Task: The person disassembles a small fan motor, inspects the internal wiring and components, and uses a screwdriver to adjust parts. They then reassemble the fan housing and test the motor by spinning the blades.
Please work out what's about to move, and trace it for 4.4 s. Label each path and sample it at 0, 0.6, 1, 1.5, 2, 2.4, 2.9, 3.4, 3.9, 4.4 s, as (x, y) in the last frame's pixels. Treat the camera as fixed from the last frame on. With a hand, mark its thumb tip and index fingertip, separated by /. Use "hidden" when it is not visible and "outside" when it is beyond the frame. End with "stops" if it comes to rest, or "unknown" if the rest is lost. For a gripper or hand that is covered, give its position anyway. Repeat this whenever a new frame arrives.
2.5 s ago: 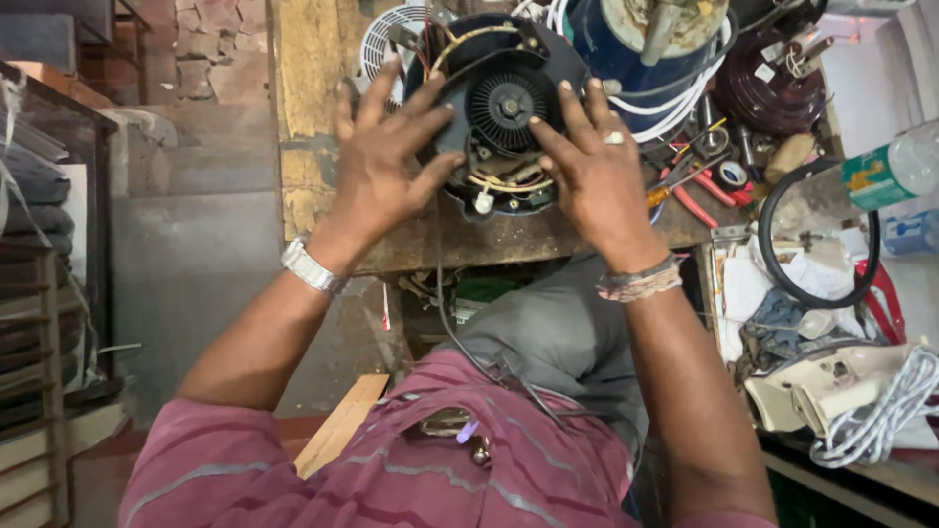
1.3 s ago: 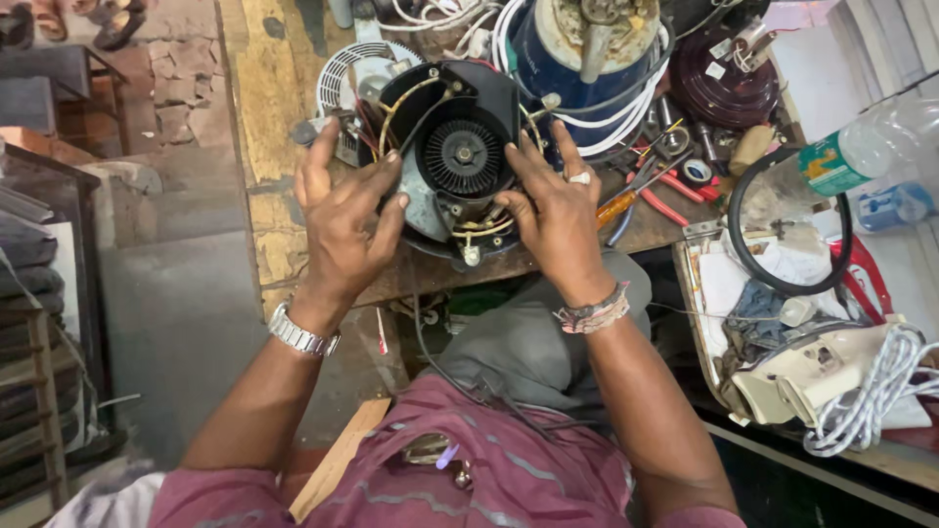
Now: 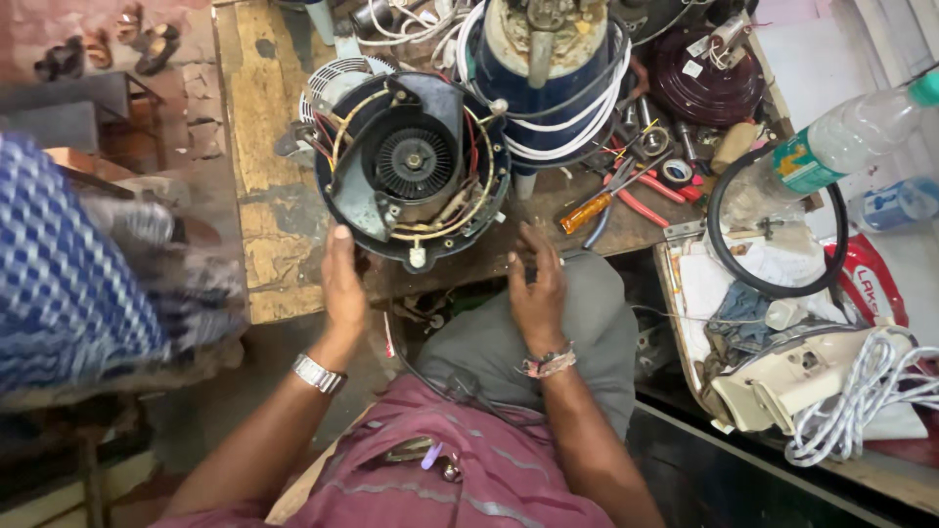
black motor assembly with fan and wiring: (414, 167) (421, 161) (422, 159) (434, 156) stops
white vented plastic base cover: (343, 91) (343, 91) (343, 91) (343, 91) (343, 91) (343, 91) (343, 91) (343, 91) (343, 91) (351, 111)
left hand: (340, 232)/(358, 213) (345, 214)/(363, 227) (336, 204)/(353, 220) (309, 141)/(309, 124) (459, 193)/(408, 84) (456, 198)/(410, 90) (460, 190)/(405, 89) (457, 191)/(405, 89) (268, 112)/(228, 79) (321, 148)/(295, 112)
right hand: (514, 255)/(526, 226) (532, 266)/(548, 232) (517, 272)/(527, 240) (515, 266)/(520, 240) (510, 263)/(517, 241) (523, 207)/(526, 174) (463, 184)/(464, 121) (472, 149)/(487, 103) (528, 243)/(548, 221) (510, 256)/(521, 240)

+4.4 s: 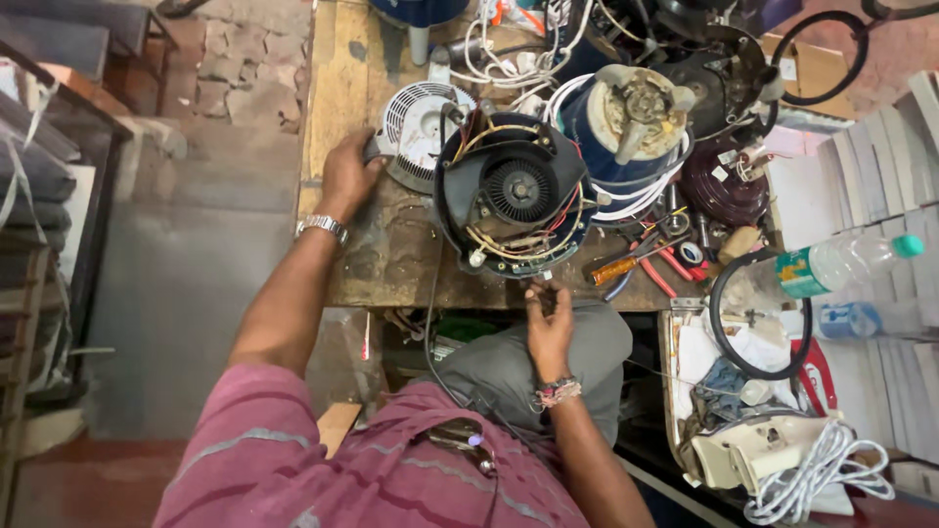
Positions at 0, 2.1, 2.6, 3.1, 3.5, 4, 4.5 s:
white vented plastic base cover: (425, 132) (605, 97) (486, 73) (506, 70) (540, 124) (550, 178) (556, 202)
left hand: (391, 157)/(377, 119) (429, 54)/(419, 41) (347, 63)/(329, 44) (361, 72)/(347, 11) (417, 117)/(403, 78) (455, 175)/(445, 148) (445, 204)/(439, 182)
right hand: (530, 293)/(543, 281) (703, 162)/(760, 112) (597, 266)/(564, 262) (607, 260)/(563, 247) (600, 267)/(565, 255) (583, 262)/(565, 259) (531, 281)/(538, 291)

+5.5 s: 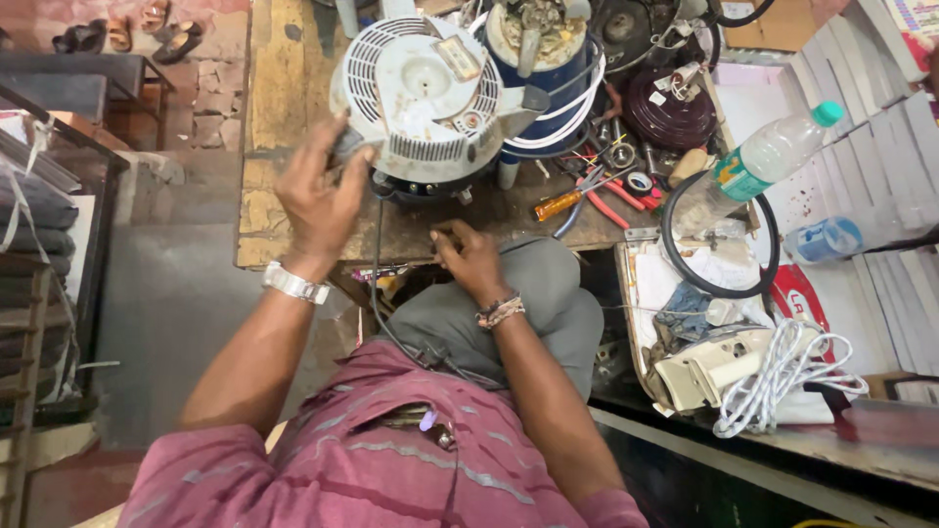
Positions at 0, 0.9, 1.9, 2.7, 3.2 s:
white vented plastic base cover: (421, 94) (389, 15) (455, 36) (425, 22) (439, 28)
left hand: (366, 148)/(343, 114) (306, 42)/(288, 18) (333, 28)/outside outside outside
right hand: (435, 235)/(436, 231) (440, 235)/(440, 230) (590, 133)/(654, 44) (582, 15)/outside (547, 82)/(577, 42)

